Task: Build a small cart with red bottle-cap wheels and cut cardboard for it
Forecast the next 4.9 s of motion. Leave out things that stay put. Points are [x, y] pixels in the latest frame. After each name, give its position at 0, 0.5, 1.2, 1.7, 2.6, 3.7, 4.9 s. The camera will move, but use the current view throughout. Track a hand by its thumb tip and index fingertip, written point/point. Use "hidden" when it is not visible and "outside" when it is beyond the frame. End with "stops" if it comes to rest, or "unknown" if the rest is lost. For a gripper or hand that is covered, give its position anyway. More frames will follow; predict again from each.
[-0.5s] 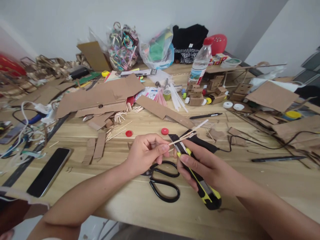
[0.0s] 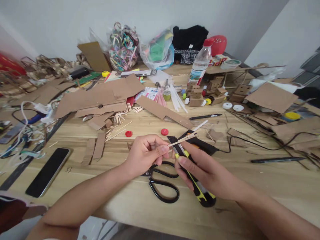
black and yellow utility knife: [193, 173] [192, 172] [207, 173] hidden hidden hidden hidden
thin wooden stick: [180, 141] [180, 141] [176, 148] hidden hidden hidden hidden
left hand: [179, 146]/[167, 152] [178, 147]/[167, 153] [173, 149]/[173, 153] [205, 167]/[195, 170] [204, 167]/[195, 170] [202, 168]/[194, 170] [200, 165]/[193, 170]
right hand: [172, 154]/[176, 164] [172, 157]/[175, 163] [207, 178]/[199, 174] [218, 193]/[201, 177] [217, 192]/[201, 180] [214, 188]/[201, 177] [211, 186]/[199, 181]

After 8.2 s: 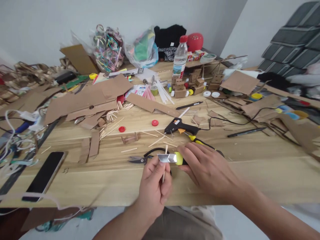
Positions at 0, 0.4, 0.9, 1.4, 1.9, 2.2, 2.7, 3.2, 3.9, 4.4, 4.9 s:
black and yellow utility knife: [187, 159] [195, 156] [202, 158] [208, 159] [197, 166] [196, 165] [200, 158] [225, 142] [191, 161] [190, 165] [191, 158]
thin wooden stick: [165, 163] [169, 165] [174, 165] [178, 164] [175, 169] [176, 170] [175, 170] [164, 174] [167, 171] [165, 169] [167, 167]
left hand: [166, 158]/[167, 171] [171, 159]/[170, 170] [173, 162]/[173, 172] [176, 164]/[174, 174] [174, 163]/[180, 177] [174, 165]/[180, 181] [175, 167]/[177, 183] [159, 175]/[164, 190] [166, 175]/[171, 193] [164, 164]/[167, 182] [167, 174]/[170, 192]
right hand: [178, 162]/[178, 159] [185, 162]/[185, 157] [193, 165]/[190, 155] [195, 165]/[192, 158] [187, 165]/[182, 167] [185, 165]/[184, 166] [189, 168]/[186, 156] [219, 142]/[213, 143] [180, 159]/[183, 157] [179, 170]/[180, 168] [180, 154]/[182, 153]

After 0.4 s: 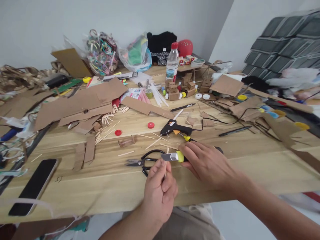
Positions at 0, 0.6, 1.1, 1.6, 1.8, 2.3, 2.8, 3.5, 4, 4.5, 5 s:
black and yellow utility knife: [190, 156] [197, 157] [202, 158] [193, 165] [191, 164] [194, 157] [217, 141] [187, 161] [186, 164] [186, 158] [186, 162]
thin wooden stick: [166, 166] [171, 166] [175, 164] [172, 169] [173, 170] [172, 170] [162, 175] [165, 172] [162, 170] [164, 168] [166, 166]
left hand: [167, 159]/[167, 170] [170, 163]/[170, 173] [172, 165]/[172, 174] [170, 163]/[177, 177] [171, 166]/[177, 181] [171, 167]/[174, 183] [157, 176]/[163, 191] [164, 176]/[169, 193] [161, 165]/[164, 183] [165, 174]/[168, 192] [166, 165]/[169, 181]
right hand: [181, 162]/[181, 158] [189, 165]/[186, 155] [190, 164]/[188, 158] [183, 165]/[179, 167] [181, 165]/[181, 166] [185, 168]/[182, 156] [211, 141]/[207, 142] [176, 159]/[179, 157] [176, 170]/[177, 168] [176, 154]/[178, 153] [176, 168]/[178, 166]

